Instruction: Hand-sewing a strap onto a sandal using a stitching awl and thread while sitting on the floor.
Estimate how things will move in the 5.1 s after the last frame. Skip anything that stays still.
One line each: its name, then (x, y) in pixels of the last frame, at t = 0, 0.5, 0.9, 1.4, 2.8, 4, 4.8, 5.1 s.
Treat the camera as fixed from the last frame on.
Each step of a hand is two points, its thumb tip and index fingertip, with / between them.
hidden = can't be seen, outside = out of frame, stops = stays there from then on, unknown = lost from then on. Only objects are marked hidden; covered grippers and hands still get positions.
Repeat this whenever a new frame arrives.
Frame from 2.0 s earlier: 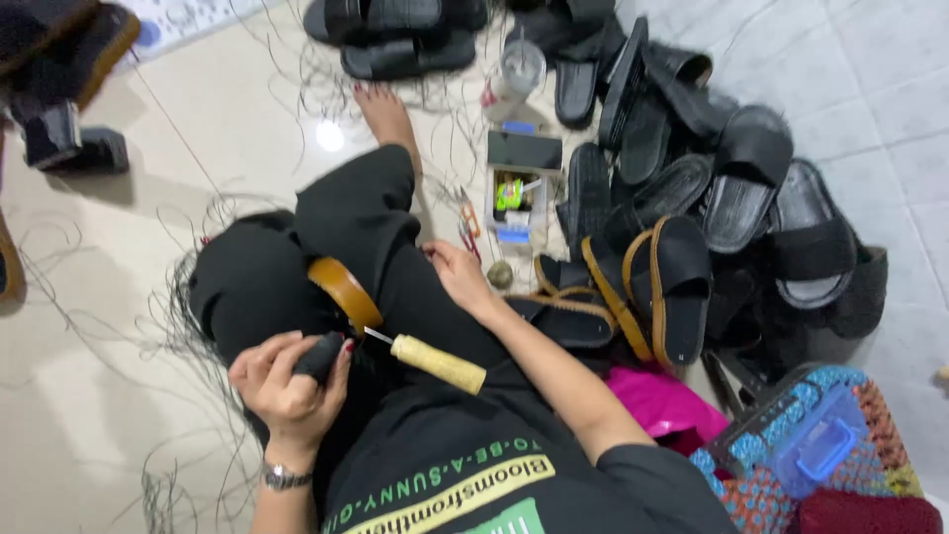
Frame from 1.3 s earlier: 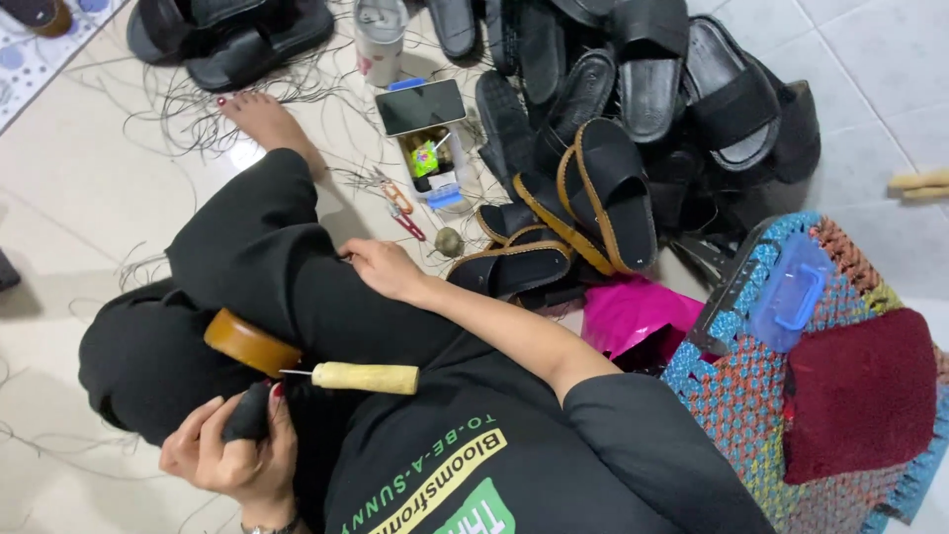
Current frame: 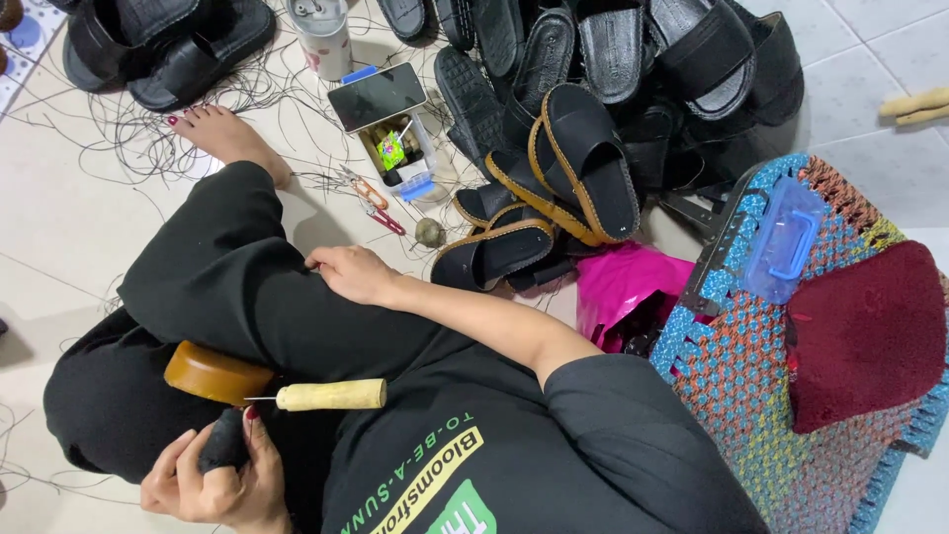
wooden-handled stitching awl: (328, 396) (328, 396) (328, 396) (328, 396) (307, 366) (379, 340) (359, 341) (369, 325)
black stitching thread: hidden hidden hidden hidden (247, 408) (257, 404) (279, 405) (284, 396)
left hand: (245, 407)/(238, 444) (247, 406)/(234, 440) (243, 406)/(234, 436) (253, 401)/(245, 439) (238, 426)/(244, 457) (256, 416)/(224, 402) (242, 422)/(234, 422) (252, 416)/(243, 417)
right hand: (327, 266)/(310, 265) (326, 265)/(311, 261) (580, 74)/(589, 63) (357, 270)/(348, 275) (275, 407)/(243, 395) (354, 391)/(292, 350) (309, 402)/(310, 396) (325, 389)/(336, 380)

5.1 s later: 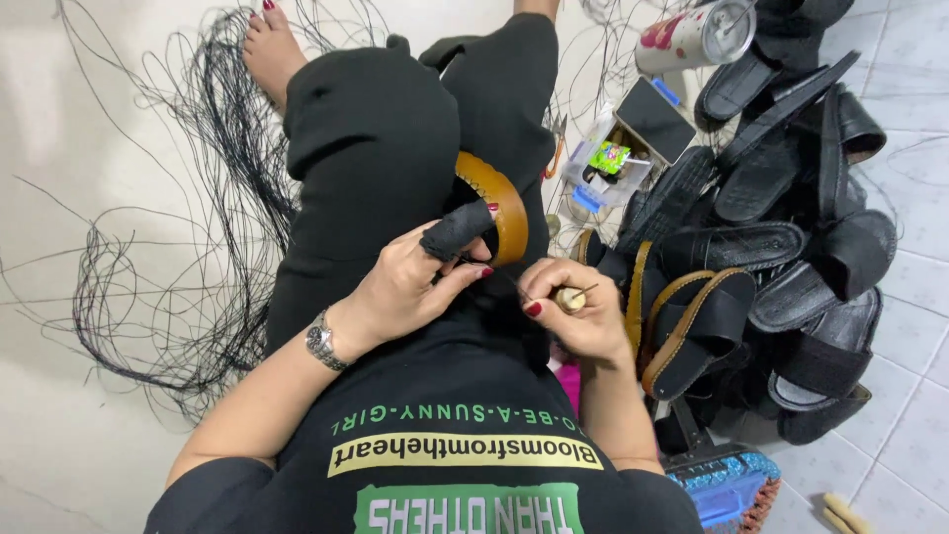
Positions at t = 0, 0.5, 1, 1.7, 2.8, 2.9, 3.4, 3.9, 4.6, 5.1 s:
wooden-handled stitching awl: (571, 298) (543, 287) (550, 282) (560, 275) (570, 272) (570, 271) (571, 272) (553, 261) (544, 288) (587, 319)
black stitching thread: (507, 279) (495, 272) (400, 224) (490, 259) (430, 256) (453, 262) (483, 254) (483, 252) (491, 269) (511, 296)
left hand: (489, 268)/(481, 259) (455, 279)/(451, 269) (36, 155)/(31, 183) (472, 240)/(423, 272) (416, 275)/(361, 235) (460, 285)/(458, 178) (479, 251)/(462, 226) (484, 255)/(466, 202) (475, 293)/(479, 275) (492, 281)/(487, 258)
right hand: (524, 308)/(529, 309) (507, 284)/(487, 271) outside (501, 264)/(507, 269) (548, 295)/(511, 256) (551, 299)/(509, 253) (548, 299)/(518, 244) (536, 281)/(507, 249) (550, 295)/(520, 272) (524, 327)/(528, 320)

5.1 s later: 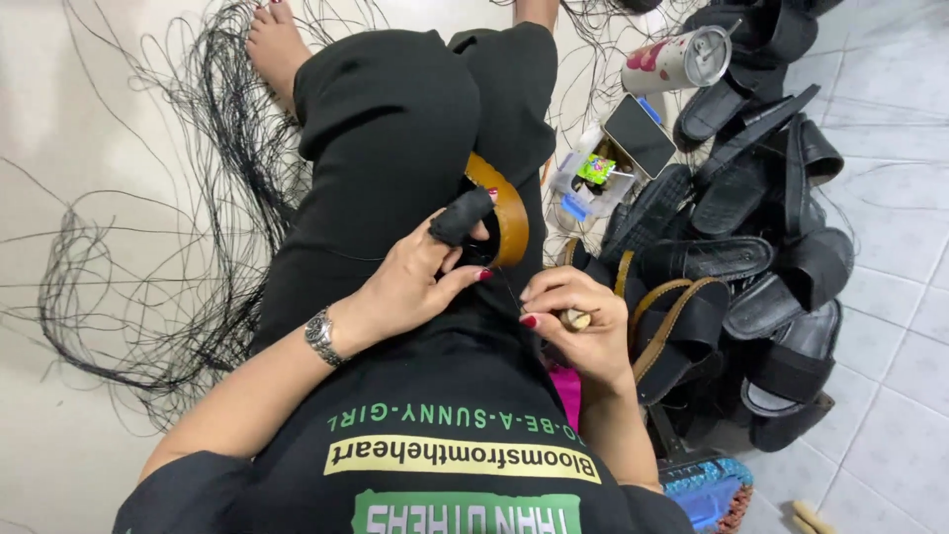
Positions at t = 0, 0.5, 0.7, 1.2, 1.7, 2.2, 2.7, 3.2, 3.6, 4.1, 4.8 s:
black sandal with tan sole: (497, 212) (497, 208) (479, 207) (479, 207) (479, 207) (479, 207) (479, 207) (495, 212) (495, 215) (476, 213) (490, 213)
wooden-handled stitching awl: (575, 319) (589, 289) (524, 326) (857, 348) (535, 296) (541, 290) (547, 284) (549, 287) (539, 288) (528, 288) (583, 326)
black stitching thread: (507, 288) (515, 278) (463, 296) (415, 235) (481, 269) (458, 320) (410, 254) (479, 257) (480, 264) (469, 297) (510, 293)
left hand: (490, 272)/(486, 249) (471, 275)/(465, 260) (448, 323)/(440, 306) (214, 174)/(204, 199) (468, 251)/(415, 269) (466, 285)/(428, 301) (355, 221)/(269, 210) (478, 258)/(468, 220) (475, 262)/(472, 218) (449, 329)/(451, 312) (478, 274)/(465, 270)
right hand: (519, 320)/(523, 313) (556, 292)/(546, 295) (484, 316)/(470, 291) (839, 301)/(888, 292) (488, 281)/(489, 290) (475, 405)/(446, 405) (537, 304)/(508, 257) (548, 309)/(518, 248) (544, 306)/(515, 264) (530, 304)/(518, 277) (541, 324)/(535, 299)

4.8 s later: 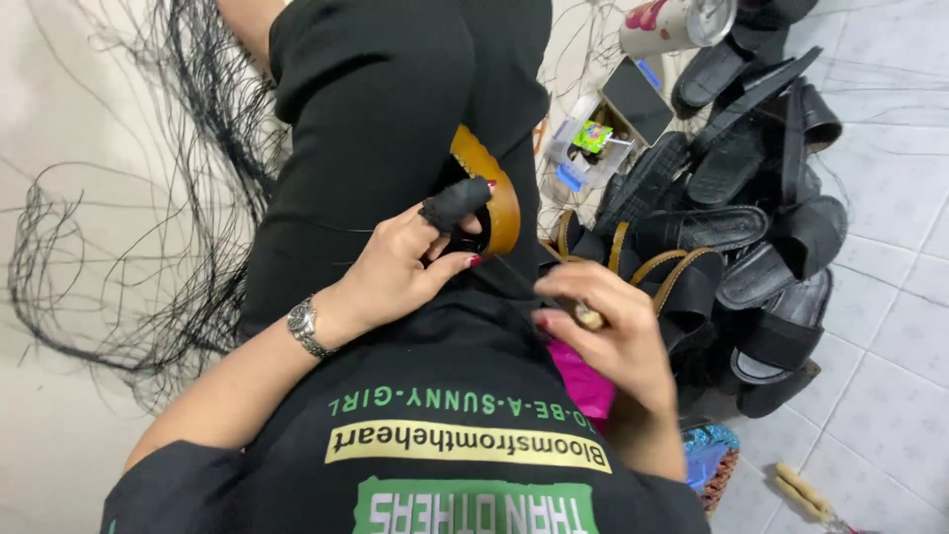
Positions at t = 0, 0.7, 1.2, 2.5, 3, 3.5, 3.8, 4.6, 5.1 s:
black sandal with tan sole: (488, 193) (478, 200) (482, 195) (478, 199) (478, 199) (468, 159) stops
wooden-handled stitching awl: (586, 314) (584, 317) (604, 286) (525, 337) (553, 275) (541, 184) (568, 178) (551, 184) (551, 188)
black stitching thread: (509, 279) (505, 290) (521, 275) (476, 291) (490, 261) hidden hidden hidden hidden
left hand: (475, 259)/(461, 255) (477, 267)/(461, 205) (476, 264)/(472, 250) (457, 313)/(429, 331) (473, 236)/(420, 260) (472, 234)/(441, 236) (485, 228)/(421, 242) (473, 236)/(453, 233) (474, 238)/(453, 229)
right hand: (540, 312)/(535, 285) (521, 325)/(532, 325) (563, 310)/(572, 315) (494, 302)/(492, 305) (504, 265)/(506, 268) (490, 180)/(496, 128) (534, 156)/(510, 122) (511, 169)/(503, 138) (508, 177)/(504, 146)

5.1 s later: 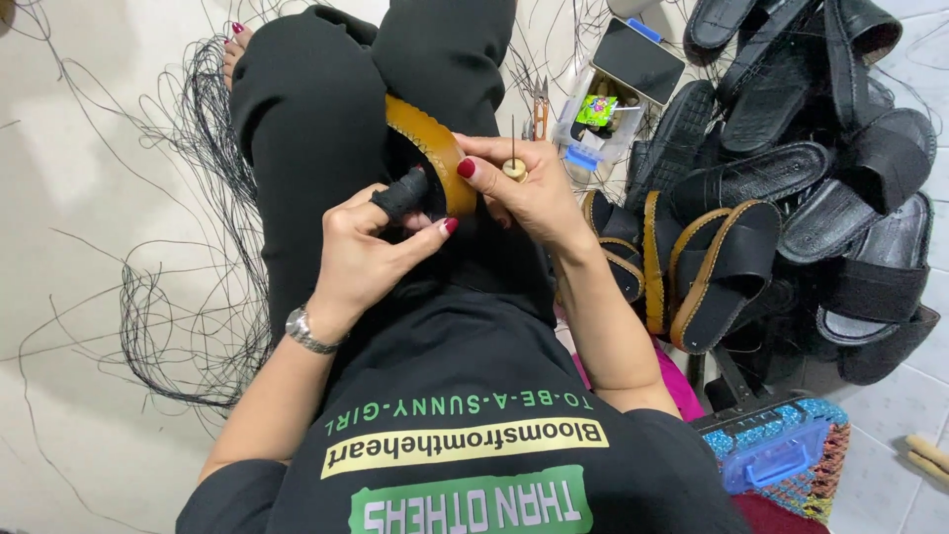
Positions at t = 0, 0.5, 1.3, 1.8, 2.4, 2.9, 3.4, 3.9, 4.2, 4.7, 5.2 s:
black sandal with tan sole: (430, 156) (429, 160) (426, 169) (424, 183) (424, 183) (456, 197) (449, 196) (442, 190) (442, 190) (450, 198) (454, 198)
wooden-handled stitching awl: (513, 168) (510, 173) (510, 242) (496, 348) (520, 248) (531, 250) (501, 243) (501, 257) (516, 260) (551, 283) (573, 278)
black stitching thread: hidden hidden (440, 233) (443, 300) (386, 246) (311, 239) (444, 237) (352, 253) (468, 256) (474, 275) (496, 276)
left hand: (446, 229)/(425, 225) (441, 231)/(424, 223) (429, 230)/(410, 242) (456, 256)/(418, 273) (387, 267)/(322, 192) (452, 250)/(427, 228) (446, 241)/(419, 212) (435, 279)/(443, 269) (452, 276)/(448, 268) (452, 260)/(438, 244) (459, 259)/(445, 218)
right hand: (468, 167)/(460, 140) (466, 166)/(455, 140) (463, 247)/(466, 206) (450, 334)/(451, 339) (518, 262)/(466, 228) (538, 273)/(492, 225) (497, 258)/(468, 234) (503, 267)/(486, 248) (522, 263)/(494, 245) (504, 302)/(510, 298) (535, 287)/(540, 280)

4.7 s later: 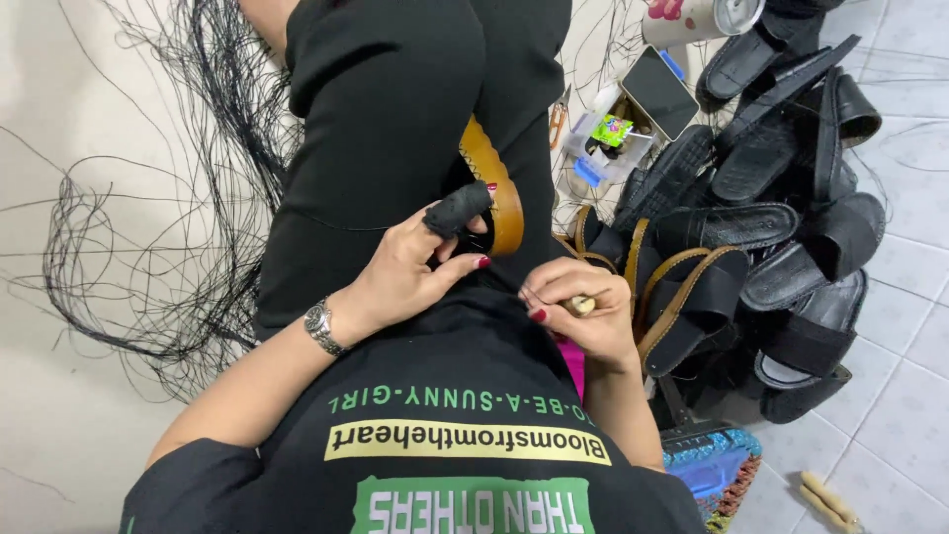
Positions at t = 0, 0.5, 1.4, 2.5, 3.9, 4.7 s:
black sandal with tan sole: (491, 190) (486, 188) (472, 185) (473, 114) (485, 149) (474, 158)
wooden-handled stitching awl: (580, 304) (598, 302) (885, 348) (534, 203) (573, 273) (543, 295)
black stitching thread: (504, 279) (524, 283) (391, 216) hidden (382, 182) (477, 260)
left hand: (488, 259)/(478, 239) (492, 258)/(489, 212) unknown
right hand: (526, 312)/(533, 309) (557, 303)/(563, 297) (884, 309)/(891, 312) (479, 205)/(504, 160) (554, 296)/(530, 250) (541, 310)/(521, 266)

